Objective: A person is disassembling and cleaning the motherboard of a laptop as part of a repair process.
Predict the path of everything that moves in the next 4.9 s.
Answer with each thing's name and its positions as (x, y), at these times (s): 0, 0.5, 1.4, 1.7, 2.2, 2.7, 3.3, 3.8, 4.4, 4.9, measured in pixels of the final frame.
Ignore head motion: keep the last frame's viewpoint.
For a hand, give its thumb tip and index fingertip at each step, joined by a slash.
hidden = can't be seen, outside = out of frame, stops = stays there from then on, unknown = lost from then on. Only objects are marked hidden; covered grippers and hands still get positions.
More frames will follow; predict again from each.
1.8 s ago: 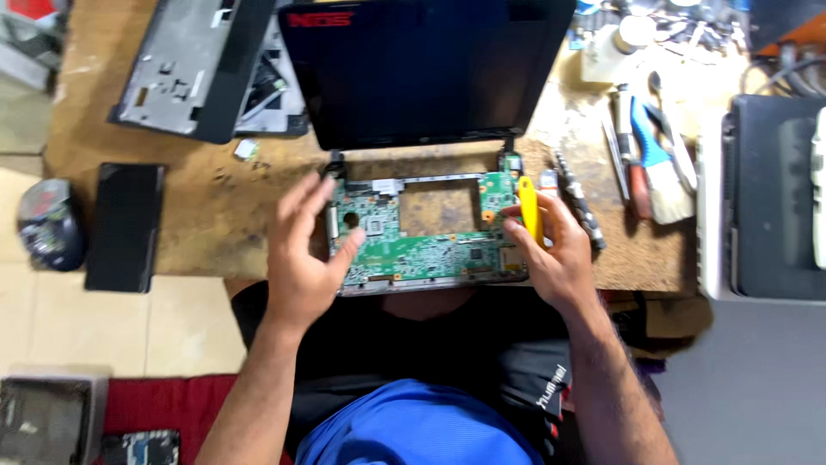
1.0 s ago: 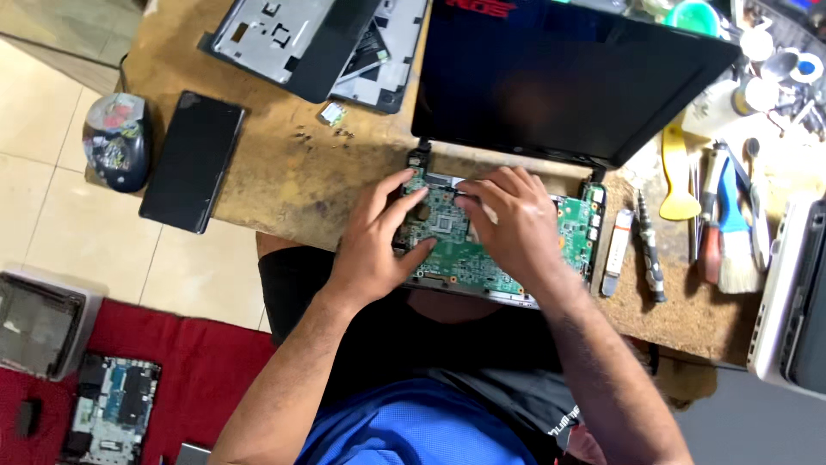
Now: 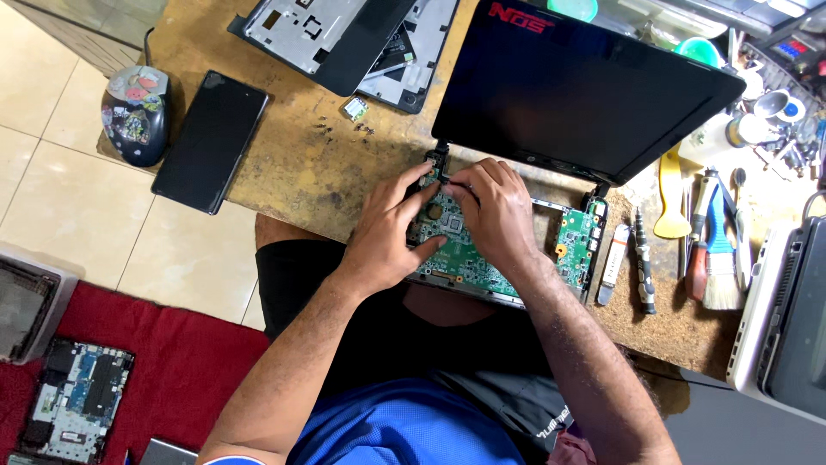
black and silver precision screwdriver: (643, 262) (643, 262) (643, 262) (643, 262) (669, 248) (666, 244) (651, 224) (665, 230) (731, 250) (494, 262)
red-handled screwdriver: (697, 262) (697, 262) (697, 262) (697, 262) (697, 262) hidden hidden hidden (678, 282) (693, 264)
left hand: (444, 240)/(441, 183) (450, 239)/(441, 186) (443, 238)/(444, 187) (449, 241)/(453, 197) (446, 244)/(449, 204) (445, 265)/(444, 223) (449, 273)/(450, 230) (460, 268)/(458, 224) (437, 263)/(423, 217) (407, 260)/(401, 231)
right hand: (443, 188)/(457, 183) (620, 142)/(647, 139) (628, 134)/(643, 121) (676, 243)/(689, 226) (665, 262)/(676, 257) (633, 241)/(676, 246) (636, 234)/(646, 221) (640, 220)/(645, 219) (694, 246)/(695, 250) (518, 278)/(506, 263)

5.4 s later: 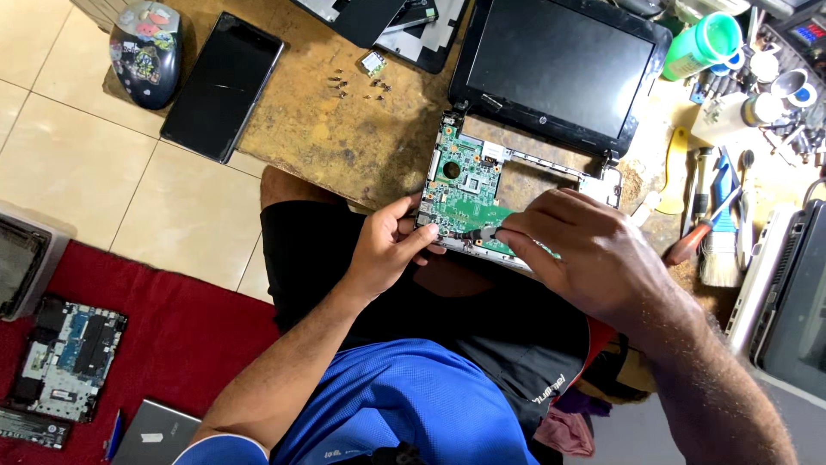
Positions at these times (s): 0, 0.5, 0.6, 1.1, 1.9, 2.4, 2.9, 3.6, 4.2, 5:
black and silver precision screwdriver: (490, 232) (482, 229) (482, 230) (472, 210) (455, 174) (459, 172) (508, 197) (659, 220) (645, 197) (665, 216)
left hand: (437, 227)/(439, 199) (435, 228)/(438, 199) (436, 228)/(438, 197) (437, 224)/(438, 204) (434, 225)/(434, 198) (436, 225)/(435, 193) (447, 220)/(450, 207) (311, 114)/(311, 100) (387, 179)/(398, 196) (455, 249)/(461, 250)
right hand: (500, 240)/(503, 230) (495, 236)/(491, 226) (493, 239)/(492, 229) (482, 228)/(477, 226) (479, 214)/(458, 207) (464, 245)/(465, 201) (516, 206)/(520, 193) (648, 217)/(649, 210) (631, 203)/(650, 206) (508, 264)/(521, 211)

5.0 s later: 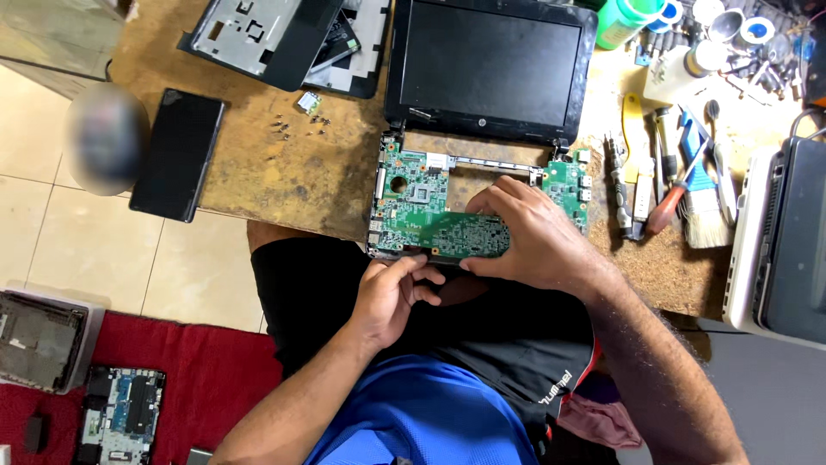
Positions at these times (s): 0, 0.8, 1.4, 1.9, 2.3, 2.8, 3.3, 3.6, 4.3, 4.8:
green laptop motherboard: (470, 222) (498, 182) (514, 226) (492, 226) (492, 197) (466, 195) stops
black and silver precision screwdriver: (619, 189) (619, 189) (619, 189) (619, 189) (619, 189) (619, 189) (587, 168) (475, 217) (458, 221) (451, 224)
heatsink with copper pipe: hidden hidden (407, 170) (403, 250) (406, 224) stops
left hand: (422, 260)/(430, 260) (360, 241)/(365, 223) (364, 154)/(382, 116) (386, 264)/(380, 224) (403, 242)/(386, 200) (381, 172)/(379, 158) (416, 245)/(422, 203) (417, 257)/(419, 203) stops
right hand: (466, 267)/(470, 212) (534, 241)/(533, 173) (525, 174)/(506, 191) (519, 256)/(506, 199) (501, 218)/(501, 174) (631, 194)/(639, 188) (600, 180)/(609, 162) (480, 216)/(488, 208) (467, 220)/(472, 217) (460, 224)/(461, 223)

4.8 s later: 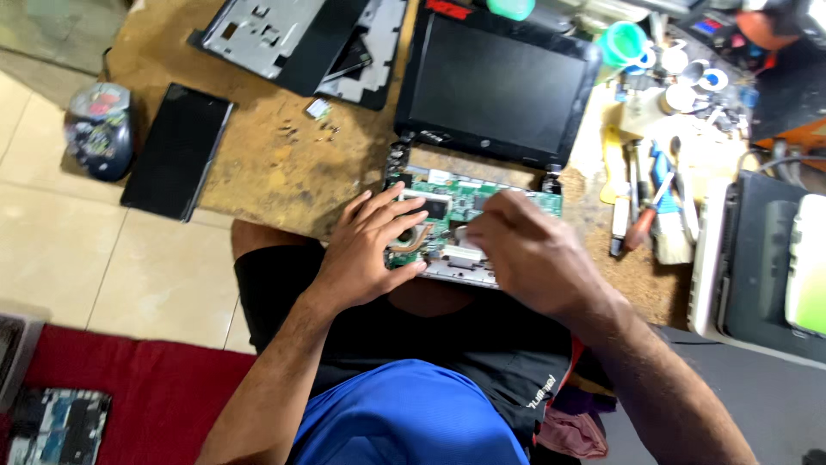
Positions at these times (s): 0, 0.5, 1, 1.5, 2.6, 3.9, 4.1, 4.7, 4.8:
black and silver precision screwdriver: (462, 234) (456, 234) (450, 235) (444, 236) (465, 221) hidden hidden (460, 220) (457, 217)
left hand: (425, 269)/(424, 219) (426, 269)/(427, 219) (437, 243)/(435, 214) (436, 249)/(434, 230) (422, 224)/(427, 221) (430, 233)/(433, 233) (426, 234)/(434, 235) (435, 232)/(432, 231) (424, 228)/(431, 219)
right hand: (470, 234)/(471, 233) (445, 240)/(467, 239) (449, 256)/(446, 216) (454, 242)/(467, 239) (474, 216)/(473, 216) (495, 238)/(450, 230) (472, 241)/(461, 229) (472, 220)/(465, 206) (469, 219)/(467, 206)

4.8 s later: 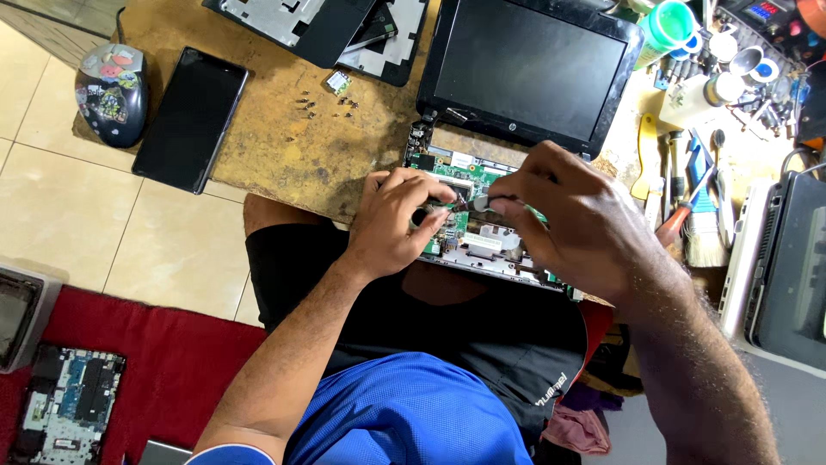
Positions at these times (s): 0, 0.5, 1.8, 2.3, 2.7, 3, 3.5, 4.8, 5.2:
black and silver precision screwdriver: (483, 203) (462, 198) hidden hidden hidden hidden (456, 203) (522, 232) (513, 232)
left hand: (445, 212)/(452, 203) (425, 221)/(445, 177) (425, 222)/(443, 179) (427, 241)/(429, 198) (428, 242)/(427, 204) (426, 244)/(428, 204) (428, 242)/(429, 206) (428, 201)/(434, 198) (428, 202)/(434, 199)
right hand: (495, 206)/(493, 192) (471, 197)/(474, 190) (445, 189)/(439, 193) (451, 210)/(452, 190) (461, 207)/(441, 188) (456, 204)/(452, 194) (463, 212)/(458, 193) (522, 228)/(524, 226) (516, 229)/(521, 231)

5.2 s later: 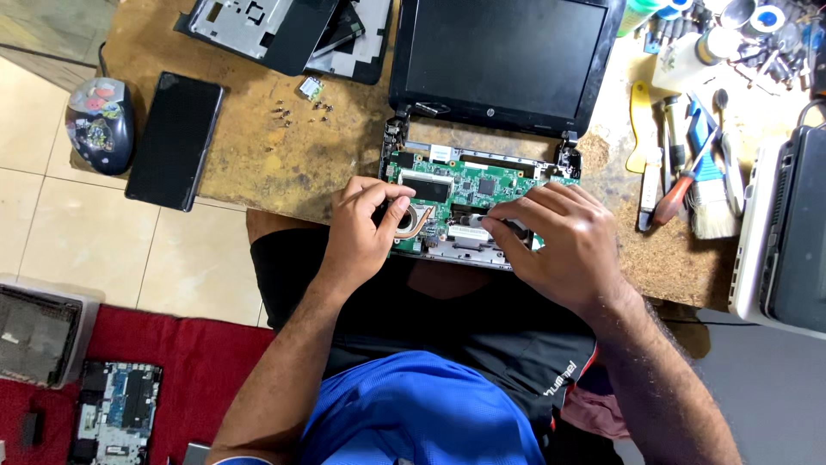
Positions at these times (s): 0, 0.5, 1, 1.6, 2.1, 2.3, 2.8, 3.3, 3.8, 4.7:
black and silver precision screwdriver: (485, 222) (468, 222) (455, 220) (471, 207) (485, 195) (491, 191) (542, 165) (535, 171) (542, 178) (541, 181)
heatsink with copper pipe: (413, 222) (413, 222) (413, 222) (413, 222) (413, 222) (409, 218) (341, 171) (245, 137) (240, 127) (238, 129)
left hand: (405, 199)/(412, 194) (405, 198)/(412, 193) (404, 198)/(411, 195) (402, 198)/(409, 194) (400, 195)/(410, 188) (398, 196)/(409, 188) (321, 157)/(322, 147) (233, 141)/(223, 130) (266, 147)/(250, 133) (274, 146)/(283, 148)
right hand: (488, 219)/(493, 220) (473, 220)/(477, 220) (464, 225)/(470, 228) (443, 224)/(442, 220) (465, 209)/(443, 215) (509, 199)/(498, 192) (566, 168)/(564, 164) (556, 179)/(557, 169) (557, 180)/(558, 171) (560, 183)/(561, 177)

